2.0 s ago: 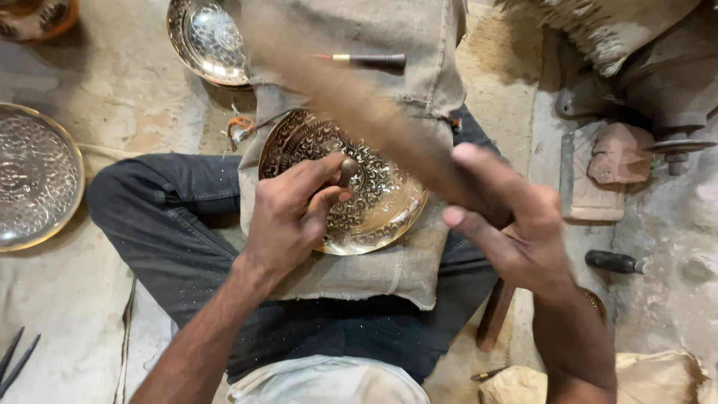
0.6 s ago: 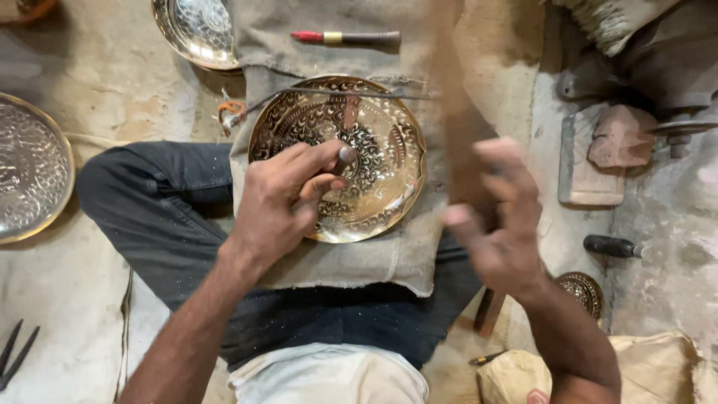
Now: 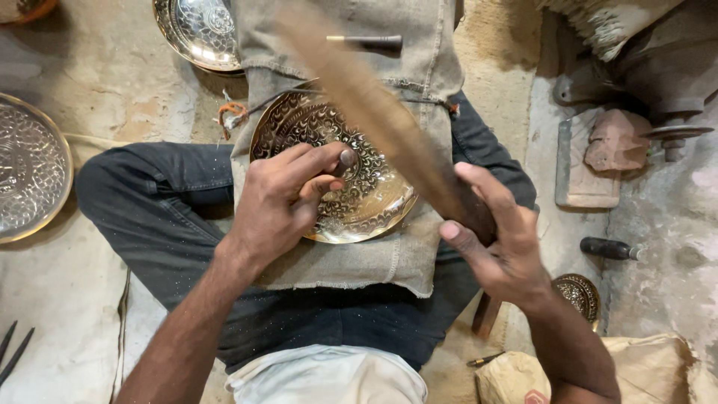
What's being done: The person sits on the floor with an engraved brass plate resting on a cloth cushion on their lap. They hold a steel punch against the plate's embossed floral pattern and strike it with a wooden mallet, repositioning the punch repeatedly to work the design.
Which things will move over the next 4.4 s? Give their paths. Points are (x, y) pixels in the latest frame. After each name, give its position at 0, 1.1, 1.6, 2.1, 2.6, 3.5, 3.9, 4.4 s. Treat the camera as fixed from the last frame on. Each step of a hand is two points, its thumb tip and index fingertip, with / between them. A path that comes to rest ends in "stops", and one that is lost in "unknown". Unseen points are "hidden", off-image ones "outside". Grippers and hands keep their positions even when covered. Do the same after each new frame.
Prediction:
wooden mallet stick: (387, 129) (374, 109) (406, 116) (431, 130) (419, 136) (427, 119) (375, 145) (388, 144)
left hand: (307, 184)/(341, 157) (318, 181)/(337, 154) (330, 181)/(339, 153) (334, 181)/(344, 155) (324, 182)/(346, 155) (315, 182)/(355, 155) (327, 181)/(354, 154) (320, 179)/(357, 154)
right hand: (442, 233)/(456, 176) (440, 201)/(457, 143) (442, 202)/(455, 148) (454, 199)/(475, 146) (444, 205)/(461, 156) (455, 208)/(477, 157) (439, 215)/(459, 162) (447, 214)/(467, 165)

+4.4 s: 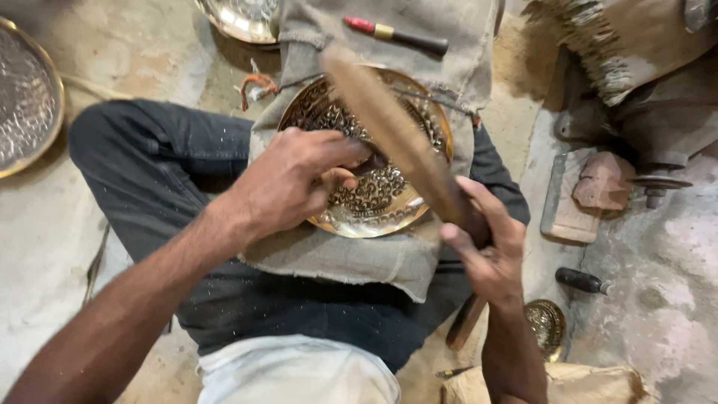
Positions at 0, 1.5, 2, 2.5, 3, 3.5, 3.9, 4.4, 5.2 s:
wooden mallet stick: (406, 146) (457, 109) (463, 102) (406, 105) (382, 122) (388, 127) (437, 136) (376, 160) (384, 166)
steel punch: (368, 162) (270, 91) (355, 176) (345, 171) (345, 168) (346, 170) (344, 170) (342, 178) (347, 183)
left hand: (335, 169)/(377, 150) (293, 126)/(293, 88) (350, 194)/(364, 160) (336, 189)/(346, 150) (343, 187)/(348, 153) (337, 189)/(350, 152) (338, 189)/(345, 162) (329, 190)/(347, 165) (320, 202)/(350, 169)
right hand: (452, 224)/(479, 180) (428, 204)/(459, 180) (456, 185)/(496, 151) (454, 194)/(477, 135) (455, 188)/(465, 128) (457, 195)/(467, 136) (456, 210)/(464, 154) (446, 225)/(458, 167) (449, 235)/(459, 181)

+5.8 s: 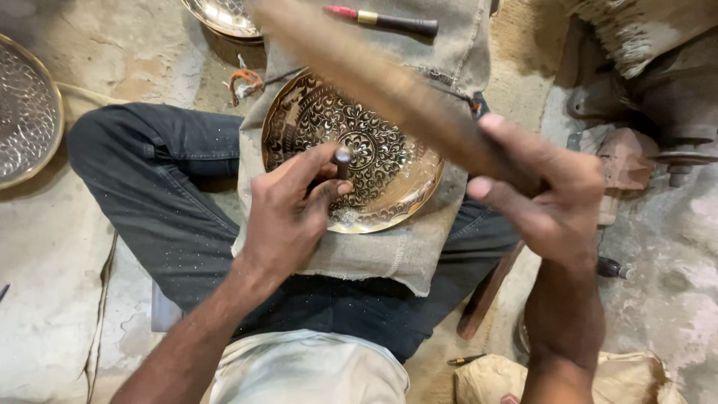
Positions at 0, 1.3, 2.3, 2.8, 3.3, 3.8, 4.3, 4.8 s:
wooden mallet stick: (398, 95) (401, 98) (446, 127) (504, 90) (393, 141) (494, 74) (512, 86) (440, 106)
steel punch: (342, 164) (349, 163) (355, 161) (355, 161) (356, 166) (294, 132) (363, 157) (366, 154)
left hand: (336, 180)/(343, 144) (341, 181)/(351, 152) (335, 181)/(356, 148) (338, 179)/(358, 143) (346, 183)/(354, 155) (314, 164)/(309, 118) (358, 175)/(370, 146) (348, 176)/(367, 147)
right hand: (468, 182)/(490, 118) (462, 202)/(469, 140) (479, 195)/(496, 134) (464, 205)/(474, 153) (463, 220)/(475, 164) (436, 157)/(475, 129) (473, 174)/(520, 142) (470, 192)/(494, 123)

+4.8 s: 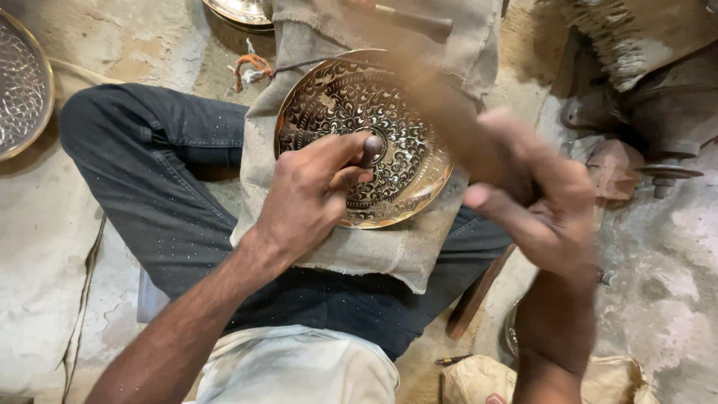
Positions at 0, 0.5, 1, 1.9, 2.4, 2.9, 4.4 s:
wooden mallet stick: (449, 107) (484, 98) (473, 100) (460, 120) (419, 135) (456, 118) (408, 115)
right hand: (473, 193)/(501, 126) (484, 178)/(512, 117) (478, 190)/(509, 131) (476, 210)/(496, 155) (476, 212)/(498, 159) (473, 218)/(490, 168) (476, 203)/(491, 151)

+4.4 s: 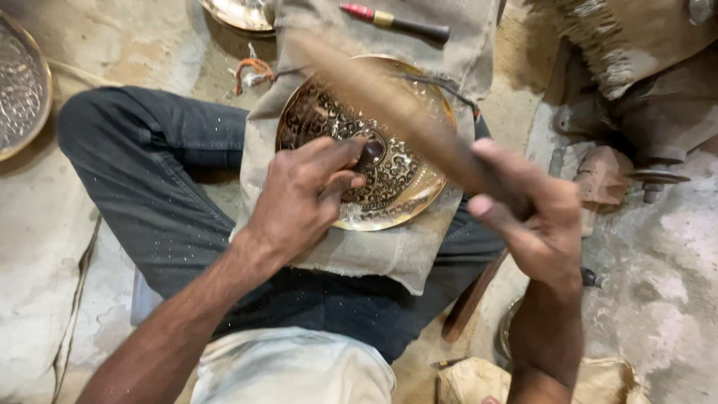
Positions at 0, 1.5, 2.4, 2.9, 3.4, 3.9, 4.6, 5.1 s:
wooden mallet stick: (406, 121) (465, 119) (461, 134) (416, 144) (477, 129) (390, 134) (513, 110) (414, 146)
left hand: (350, 172)/(366, 146) (343, 181)/(371, 145) (354, 183)/(367, 159) (337, 180)/(364, 161) (346, 167)/(361, 135) (330, 166)/(359, 144) (331, 168)/(358, 139) (340, 167)/(354, 148)
right hand: (471, 207)/(486, 157) (468, 227)/(497, 176) (463, 229)/(487, 181) (454, 242)/(475, 195) (460, 226)/(502, 177) (458, 204)/(490, 136) (470, 213)/(505, 151) (451, 228)/(466, 176)

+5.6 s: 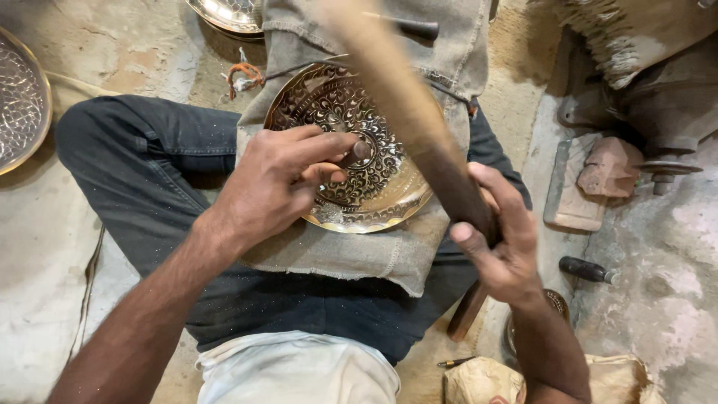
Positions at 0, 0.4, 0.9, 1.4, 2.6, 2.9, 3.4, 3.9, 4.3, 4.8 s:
wooden mallet stick: (409, 118) (432, 123) (488, 91) (483, 98) (379, 118) (405, 112) (362, 138) (388, 99) (355, 117) (440, 99)
steel punch: (357, 153) (325, 134) (349, 148) (346, 143) (343, 147) (343, 147) (336, 159) (344, 142) (338, 153) (342, 145)
left hand: (333, 169)/(353, 151) (321, 151)/(340, 135) (321, 166)/(349, 131) (333, 159)/(346, 134) (331, 160)/(343, 135) (330, 161)/(342, 145) (325, 167)/(343, 143) (333, 155)/(349, 125) (332, 160)/(341, 138) (321, 161)/(342, 129)
right hand: (450, 230)/(467, 171) (464, 235)/(499, 176) (451, 200)/(471, 137) (460, 208)/(470, 152) (457, 212)/(475, 153) (455, 211)/(476, 154) (447, 224)/(458, 172) (453, 204)/(488, 140) (437, 196)/(463, 125) (453, 197)/(476, 130)

